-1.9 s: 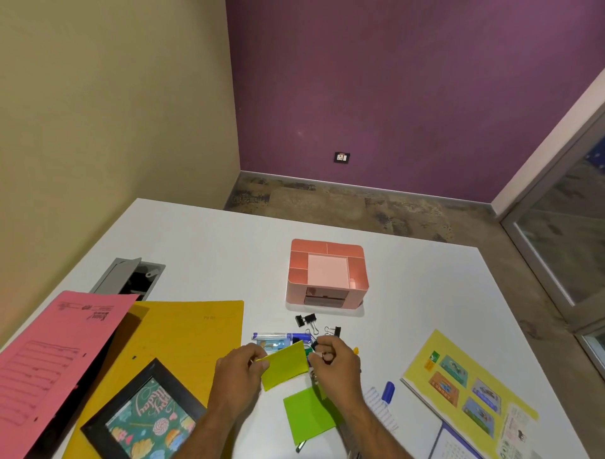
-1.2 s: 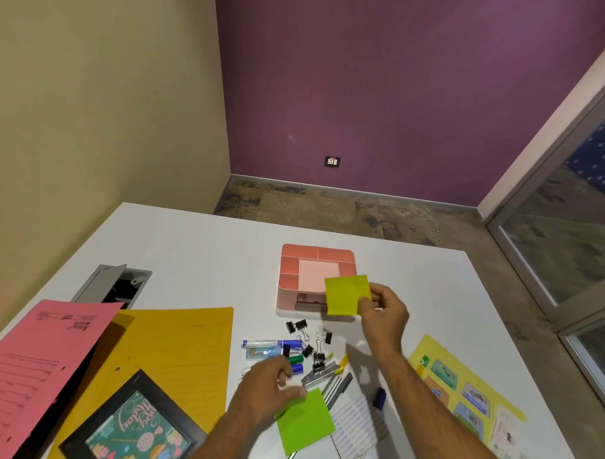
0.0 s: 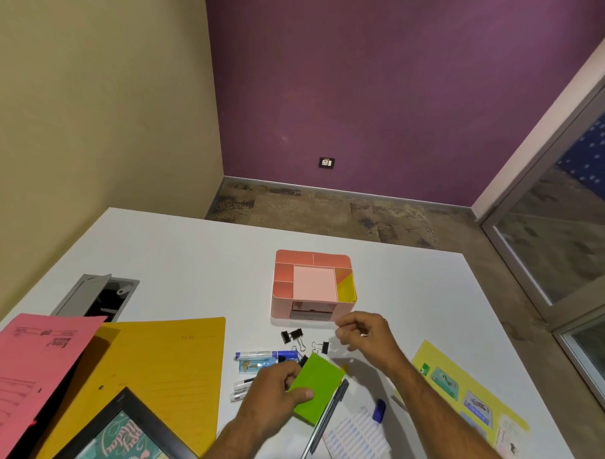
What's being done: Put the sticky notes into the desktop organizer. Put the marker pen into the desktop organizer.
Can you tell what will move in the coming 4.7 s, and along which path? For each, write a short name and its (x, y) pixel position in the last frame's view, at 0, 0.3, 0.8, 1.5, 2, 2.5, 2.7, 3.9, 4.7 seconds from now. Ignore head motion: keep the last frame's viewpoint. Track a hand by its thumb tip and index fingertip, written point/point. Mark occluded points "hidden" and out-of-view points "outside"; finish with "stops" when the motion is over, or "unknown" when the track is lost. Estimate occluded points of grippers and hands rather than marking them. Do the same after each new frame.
green sticky note pad: (317, 388) (335, 363) (365, 276) (344, 289) (344, 289) (344, 289) (344, 289) hidden hidden
white patterned sticky note pad: (357, 437) (357, 437) (365, 435) (362, 432) (328, 355) (361, 274) (354, 277) (344, 289) (344, 289)
blue-capped marker: (267, 355) (267, 355) (267, 355) (267, 355) (267, 355) (267, 355) (267, 355) (260, 350) (256, 346)
left hand: (317, 393)/(306, 391) (332, 371)/(320, 362) (358, 449)/(340, 412) (352, 417)/(343, 416) (313, 344)/(310, 348) (234, 341)/(228, 330) (219, 350)/(208, 330) (215, 353)/(209, 343) (214, 353)/(209, 345)
right hand: (335, 338)/(334, 328) (341, 355)/(339, 350) (374, 282)/(378, 269) (353, 297)/(352, 292) (337, 349)/(336, 342) (370, 282)/(374, 269) (361, 283)/(369, 270) (289, 360)/(289, 348) (281, 356)/(280, 348)

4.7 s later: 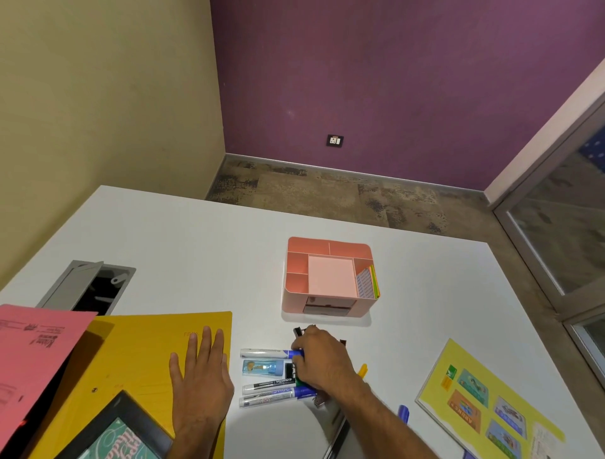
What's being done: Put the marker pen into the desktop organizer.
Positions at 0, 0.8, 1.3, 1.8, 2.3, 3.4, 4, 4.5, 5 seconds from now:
blue-capped marker: (271, 353) (356, 250) (366, 247) (344, 251) stops
green-capped marker: (269, 384) (269, 384) (296, 378) (308, 343) (321, 293) (341, 253) stops
blue-capped marker: (276, 396) (276, 396) (276, 396) (276, 396) (276, 396) (308, 372) (336, 309) (386, 246) (372, 255)
black-capped marker: (382, 439) (382, 439) (382, 439) (382, 439) (382, 439) (382, 439) (382, 439) (382, 439) (391, 428)
left hand: (220, 353)/(214, 341) (262, 368)/(258, 371) (286, 392)/(272, 391) (304, 350)/(306, 346) (321, 306)/(313, 294) (315, 378)/(307, 372) (341, 319)/(335, 311) (376, 381)/(358, 363) (407, 431)/(389, 408)
right hand: (295, 357)/(293, 347) (365, 253)/(375, 242) (368, 250)/(373, 237) (361, 259)/(359, 248) (324, 283)/(326, 270) (373, 259)/(372, 251) (333, 309)/(334, 296) (393, 238)/(397, 229) (375, 254)/(378, 247)

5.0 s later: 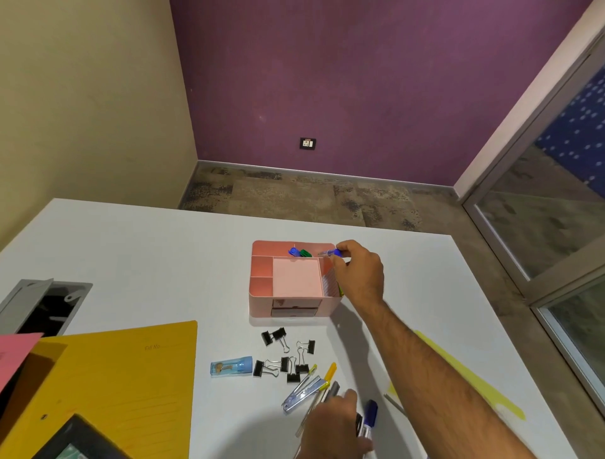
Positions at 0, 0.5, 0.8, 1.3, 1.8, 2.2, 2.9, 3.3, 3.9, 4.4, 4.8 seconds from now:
blue-capped marker: (330, 254) (310, 250) stops
black-capped marker: (358, 424) (345, 408) (336, 397) (323, 381) (329, 318) (351, 239) (336, 252) (298, 243) stops
blue-capped marker: (369, 423) (347, 407) (335, 400) (326, 416) (326, 416) (332, 395) (335, 381) (320, 309) (343, 242) (332, 247) (326, 250)
left hand: (373, 424)/(356, 403) (337, 415)/(335, 398) (323, 404)/(324, 388) (327, 374)/(318, 347) (336, 333)/(316, 313) (341, 404)/(326, 394) (336, 385)/(325, 388) (323, 312)/(316, 314) (241, 320)/(229, 315) (235, 371)/(195, 343) (237, 374)/(196, 345)
right hand: (336, 253)/(340, 246) (334, 263)/(338, 249) (346, 266)/(347, 260) (334, 287)/(335, 283) (328, 309)/(331, 300) (365, 231)/(373, 227) (340, 253)/(346, 238) (323, 265)/(324, 257) (355, 231)/(366, 221) (335, 244)/(341, 235) (329, 256)/(334, 239)

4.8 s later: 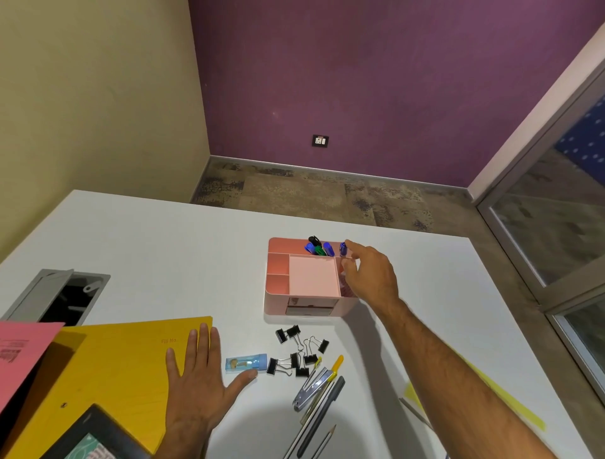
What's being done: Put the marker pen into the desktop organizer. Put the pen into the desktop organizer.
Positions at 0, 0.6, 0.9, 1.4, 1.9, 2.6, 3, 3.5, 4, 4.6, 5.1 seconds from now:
thin silver pen: (323, 442) (323, 442) outside outside (344, 424) (303, 282) hidden hidden hidden hidden hidden
dark grey pen: (322, 415) (322, 415) (322, 415) (322, 415) (322, 415) (322, 415) (317, 425) (343, 412) (344, 294) (293, 224) (274, 243)
yellow-capped pen: (323, 388) (323, 388) (323, 388) (323, 388) (323, 388) (323, 388) (323, 388) (323, 388) (323, 388) (322, 395) (335, 405)
left hand: (252, 371)/(211, 340) (243, 357)/(207, 325) (241, 353)/(212, 327) (282, 367)/(270, 347) (336, 372)/(331, 370) (298, 262)/(298, 259) (285, 224)/(282, 220) (284, 246)/(284, 241) (355, 292)/(362, 276) (292, 216)/(288, 197) (275, 240)/(274, 236)
right hand: (347, 255)/(352, 239) (353, 369)/(360, 372) (326, 446)/(346, 435) (337, 441)/(342, 426) (340, 384)/(354, 390) (342, 381)/(353, 377) (337, 384)/(345, 375) (353, 360)/(354, 357) (363, 277)/(368, 270) (335, 354)/(349, 354) (344, 364)/(352, 370)

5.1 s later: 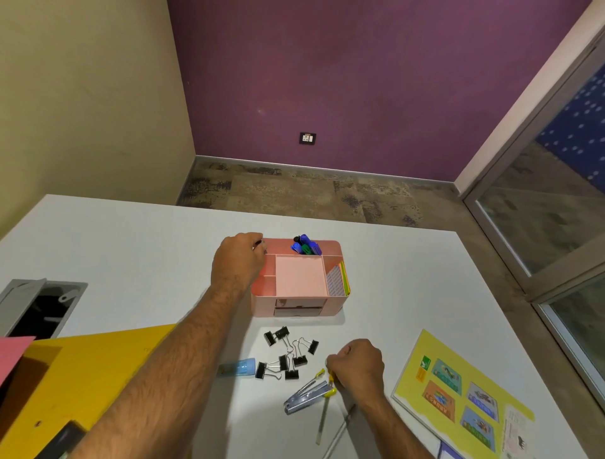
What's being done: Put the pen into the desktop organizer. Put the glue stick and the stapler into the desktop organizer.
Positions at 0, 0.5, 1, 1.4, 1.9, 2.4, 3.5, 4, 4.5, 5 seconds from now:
yellow-capped pen: (325, 407) (336, 306) (323, 264) (263, 222) (267, 243) (260, 243) stops
silver pen with black ends: (338, 433) (338, 433) (338, 433) (357, 444) (352, 427) (332, 319) (271, 228) (259, 238) (248, 247) (248, 247)
light blue glue stick: (237, 368) (237, 368) (237, 368) (237, 368) (237, 368) (237, 368) (237, 368) (237, 368) (237, 368) (244, 352)
left hand: (260, 241)/(259, 236) (328, 288)/(326, 265) (324, 266)/(320, 257) (272, 224)/(266, 219) (266, 241)/(269, 241) (300, 267)/(315, 249) (276, 219)/(266, 213) (275, 246)/(268, 230) (229, 323)/(232, 324) (253, 362)/(246, 347)
right hand: (334, 364)/(342, 370) (360, 292)/(360, 288) (350, 297)/(354, 305) (354, 418)/(372, 413) (355, 397)/(359, 390) (354, 285)/(353, 279) (333, 359)/(343, 335) stops

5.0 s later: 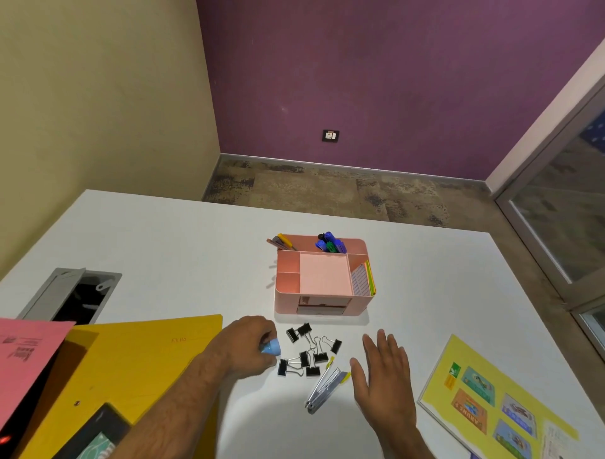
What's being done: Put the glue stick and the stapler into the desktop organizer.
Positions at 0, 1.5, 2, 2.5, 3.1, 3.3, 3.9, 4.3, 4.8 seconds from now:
light blue glue stick: (268, 347) (292, 264) (281, 264) stops
silver and yellow stapler: (326, 388) (343, 379) (332, 346) (297, 276) (291, 282) stops
left hand: (276, 358)/(270, 343) (328, 424)/(328, 383) (329, 359)/(328, 346) (292, 298)/(285, 282) (255, 343)/(238, 322) (259, 345)/(238, 321) stops
right hand: (358, 360)/(367, 337) (292, 262)/(293, 252) (296, 264)/(300, 258) (288, 289)/(290, 257) (283, 291)/(284, 262) (281, 292)/(284, 262) (281, 292)/(286, 264) (335, 310)/(334, 315) (322, 293)/(314, 299)

